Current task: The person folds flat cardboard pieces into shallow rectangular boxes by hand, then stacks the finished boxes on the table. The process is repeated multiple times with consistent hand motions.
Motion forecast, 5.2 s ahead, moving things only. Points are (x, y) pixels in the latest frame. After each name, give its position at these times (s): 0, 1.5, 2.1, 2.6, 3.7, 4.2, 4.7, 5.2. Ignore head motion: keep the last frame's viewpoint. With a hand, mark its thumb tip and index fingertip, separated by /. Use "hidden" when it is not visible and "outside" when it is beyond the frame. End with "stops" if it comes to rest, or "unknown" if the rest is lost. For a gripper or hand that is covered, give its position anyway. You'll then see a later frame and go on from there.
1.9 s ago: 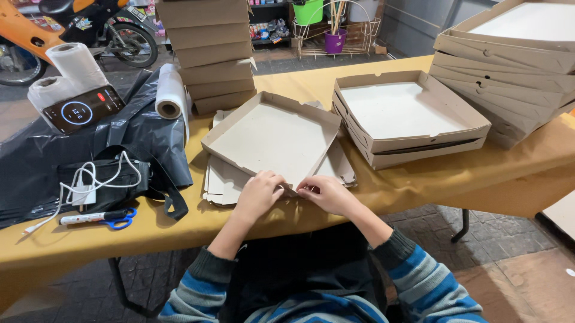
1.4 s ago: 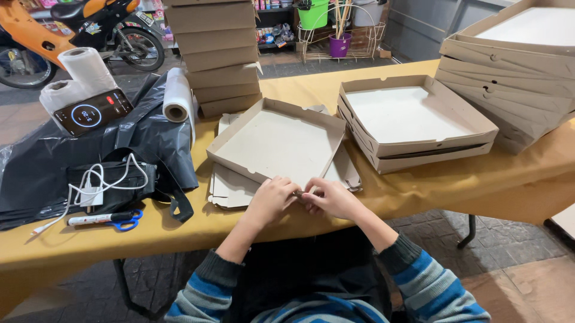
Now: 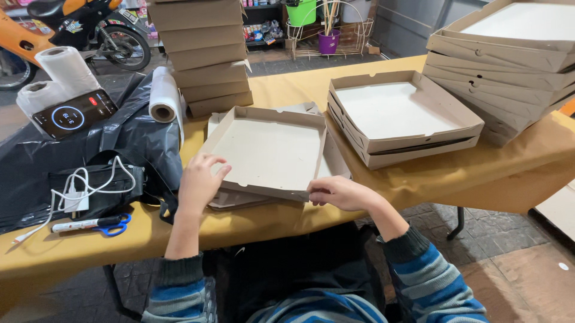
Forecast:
shallow cardboard box: (268, 154) (412, 88) (400, 102) (411, 103) (405, 104) stops
left hand: (229, 167)/(226, 164) (362, 142)/(353, 140) (382, 144)/(376, 141) (388, 134)/(382, 132) (312, 192)/(312, 180) (292, 194)/(288, 190) (279, 187)/(279, 182) (265, 181)/(275, 174)
right hand: (311, 196)/(307, 199) (487, 110)/(524, 94) (456, 121)/(485, 110) (456, 123)/(476, 113) (358, 142)/(362, 129) (345, 178)/(334, 172) (352, 176)/(342, 168) (354, 167)/(341, 166)

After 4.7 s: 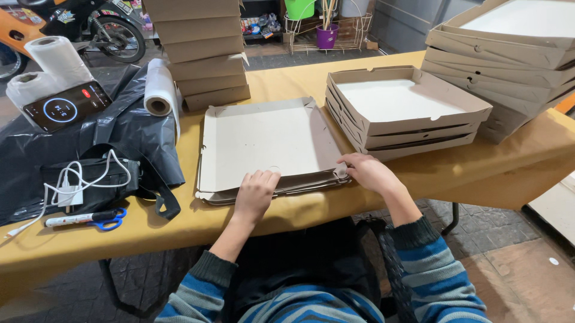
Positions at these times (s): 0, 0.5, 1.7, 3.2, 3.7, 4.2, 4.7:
shallow cardboard box: (268, 146) (267, 146) (266, 147) (269, 141) (261, 138) (258, 138) (265, 142)
left hand: (275, 182)/(276, 177) (261, 176)/(272, 169) (272, 182)/(281, 173) (270, 198)/(274, 193) (282, 193)/(291, 188) (288, 188)/(296, 180) (276, 189)/(274, 178)
right hand: (349, 172)/(339, 163) (351, 162)/(338, 161) (331, 162)/(329, 157) (330, 158)/(333, 151) (302, 182)/(299, 161) (290, 192)/(291, 179) (311, 189)/(315, 183)

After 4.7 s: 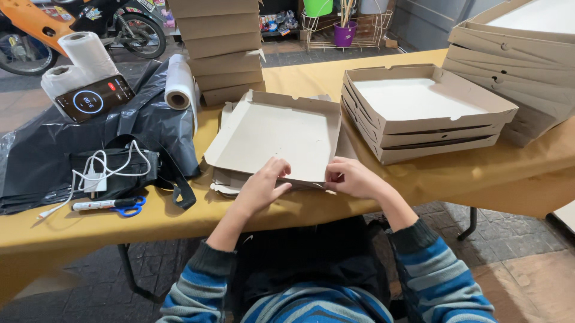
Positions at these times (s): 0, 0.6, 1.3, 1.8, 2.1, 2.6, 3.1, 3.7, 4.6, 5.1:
shallow cardboard box: (280, 139) (295, 148) (286, 146) (280, 137) (283, 132) (286, 129) (284, 128) (288, 125) (288, 126) (288, 132)
left hand: (289, 186)/(288, 174) (234, 197)/(241, 190) (259, 199)/(262, 198) (312, 193)/(312, 185) (328, 181)/(325, 176) (336, 174)/(340, 170) (324, 171)/(332, 160) (320, 169)/(321, 164) (321, 171)/(321, 163) (292, 177)/(289, 170)
right hand: (325, 187)/(329, 181) (368, 183)/(372, 179) (348, 170)/(345, 153) (325, 172)/(325, 143) (333, 163)/(340, 141) (347, 162)/(348, 151) (330, 162)/(332, 153) (331, 162)/(335, 150) (324, 161)/(339, 149) (339, 163)/(345, 154)

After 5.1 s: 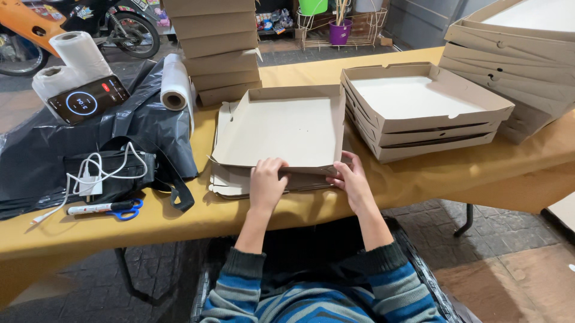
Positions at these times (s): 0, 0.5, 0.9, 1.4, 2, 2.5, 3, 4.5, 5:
shallow cardboard box: (285, 131) (281, 143) (289, 150) (285, 158) (282, 143) (286, 143) (284, 141) (274, 130) (323, 87)
left hand: (289, 177)/(286, 170) (233, 190)/(228, 179) (242, 210)/(236, 203) (251, 221)/(260, 213) (284, 198)/(289, 196) (295, 195)/(309, 193) (301, 189)/(306, 180) (219, 177)/(209, 169) (293, 172)/(280, 160)
right hand: (337, 162)/(342, 153) (349, 162)/(347, 154) (367, 160)/(362, 153) (358, 152)/(366, 147) (321, 174)/(335, 151) (312, 185)/(335, 159) (313, 189)/(337, 161) (353, 166)/(351, 148) (437, 121)/(427, 106)

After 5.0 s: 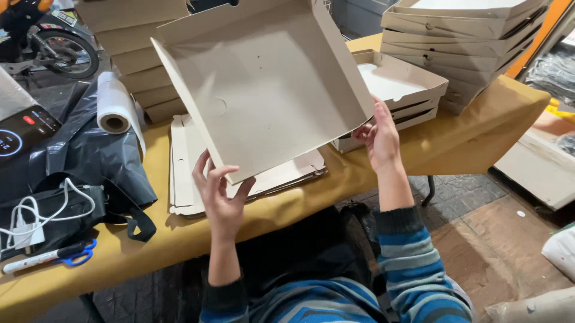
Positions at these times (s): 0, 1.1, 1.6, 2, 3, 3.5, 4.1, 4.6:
shallow cardboard box: (265, 90) (364, 44) (358, 72) stops
shallow cardboard box: (243, 166) (243, 166) (243, 166) (243, 166) (243, 166) (235, 134) stops
left hand: (251, 179)/(234, 170) (344, 96)/(338, 96) (344, 105)/(334, 104) (332, 111)/(335, 93) (267, 174)/(265, 163) (257, 166)/(264, 163) (247, 166)/(252, 162) (252, 171)/(258, 165)
right hand: (381, 106)/(370, 93) (451, 55)/(444, 50) (433, 72)/(432, 66) (437, 71)/(443, 63) (290, 139)/(287, 131) (315, 137)/(308, 132) (316, 147)/(316, 136) (307, 149)/(316, 144)

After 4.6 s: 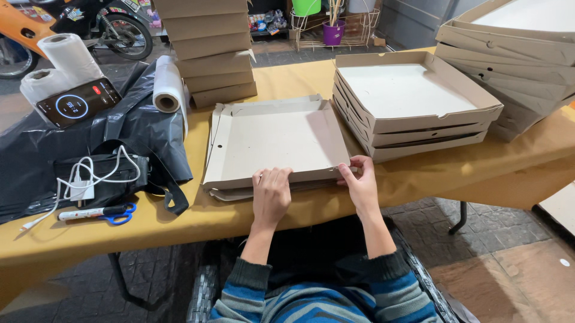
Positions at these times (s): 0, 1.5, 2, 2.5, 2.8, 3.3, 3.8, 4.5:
shallow cardboard box: (278, 144) (284, 156) (277, 159) (278, 153) (273, 147) (274, 142) (275, 138) (274, 134)
left hand: (284, 177)/(291, 172) (239, 209)/(239, 211) (251, 225)/(255, 224) (269, 213)/(275, 211) (282, 202)/(286, 200) (303, 187)/(301, 187) (307, 179)/(311, 179) (303, 171)/(308, 169)
right hand: (342, 164)/(353, 160) (365, 163)/(366, 163) (359, 162)/(361, 158) (344, 170)/(349, 158) (328, 180)/(328, 164) (320, 182)/(325, 168) (320, 176)/(332, 158) (313, 175)/(328, 152)

